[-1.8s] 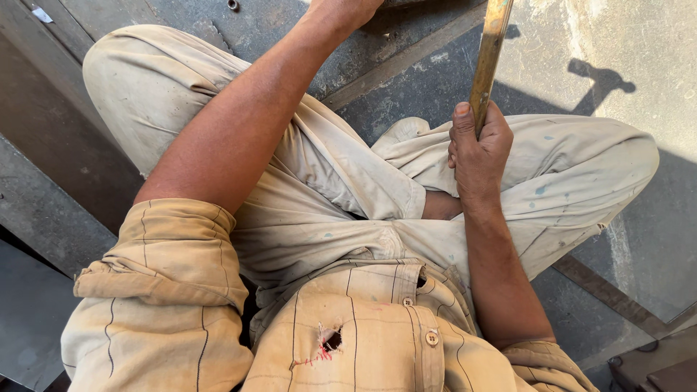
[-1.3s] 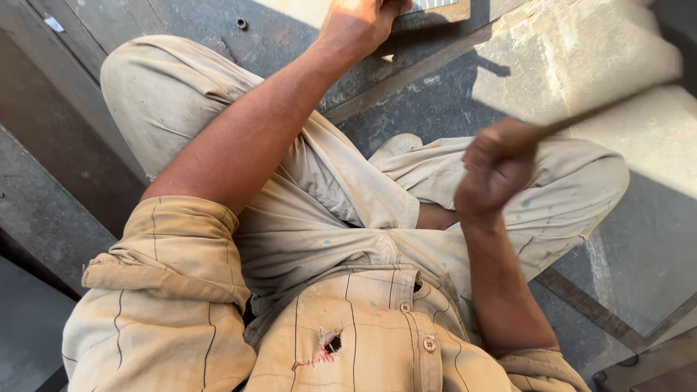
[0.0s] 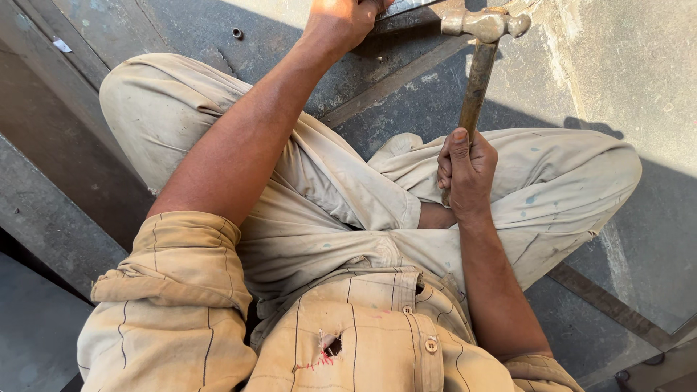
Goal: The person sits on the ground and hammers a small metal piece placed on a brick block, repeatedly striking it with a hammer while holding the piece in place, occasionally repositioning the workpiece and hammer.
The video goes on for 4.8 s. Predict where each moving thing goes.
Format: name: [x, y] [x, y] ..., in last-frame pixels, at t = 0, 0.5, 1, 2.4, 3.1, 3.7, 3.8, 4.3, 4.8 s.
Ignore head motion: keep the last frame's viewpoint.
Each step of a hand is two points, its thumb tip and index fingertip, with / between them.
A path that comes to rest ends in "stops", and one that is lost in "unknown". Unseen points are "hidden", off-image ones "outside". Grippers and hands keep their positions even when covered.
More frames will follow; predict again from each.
ball-peen hammer with wooden handle: [477, 82] [650, 236] [474, 64] [579, 99] [508, 132] [531, 99] [533, 75] [492, 61] [435, 33]
left hand: outside/[386, 1] [393, 2]/[383, 7] outside outside unknown
right hand: [461, 132]/[448, 154] [547, 202]/[534, 172] [446, 121]/[453, 138] [479, 124]/[471, 151] [444, 85]/[430, 105] [464, 90]/[453, 112] [473, 95]/[465, 117] [462, 101]/[454, 110] [429, 89]/[439, 105]

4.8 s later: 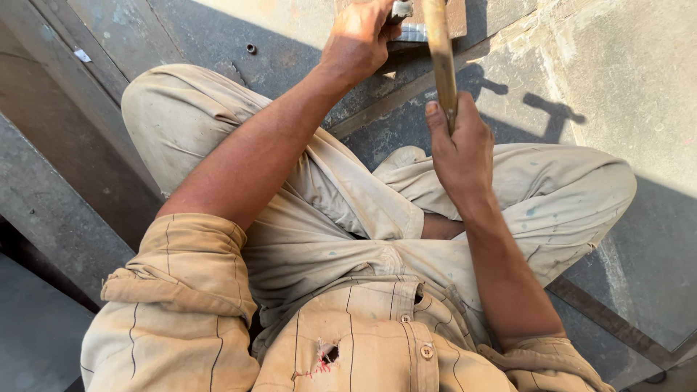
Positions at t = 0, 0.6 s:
ball-peen hammer with wooden handle: [441, 52] [480, 66]
small steel chisel: [400, 11] [387, 29]
left hand: [395, 24]/[391, 7] [379, 14]/[384, 17]
right hand: [435, 103]/[443, 119] [460, 109]/[458, 128]

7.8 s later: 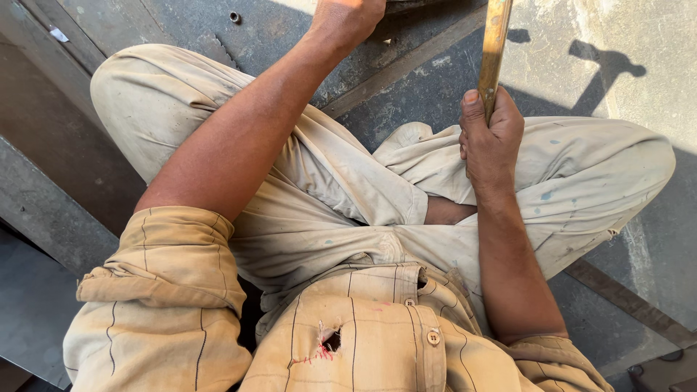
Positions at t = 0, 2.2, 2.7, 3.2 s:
ball-peen hammer with wooden handle: [493, 46] [490, 53] [481, 51] [648, 149]
right hand: [470, 90]/[470, 110] [468, 92]/[469, 111] [460, 97]/[463, 117] [518, 137]/[514, 122]

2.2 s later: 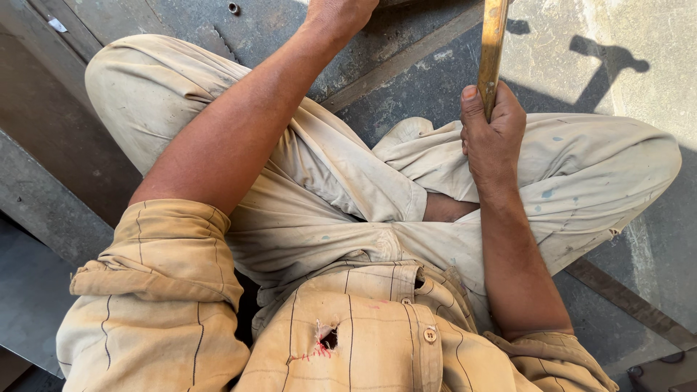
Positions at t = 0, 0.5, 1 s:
ball-peen hammer with wooden handle: [491, 46] [482, 44] [648, 146]
right hand: [468, 87]/[469, 105] [460, 91]/[463, 112] [515, 132]/[512, 117]

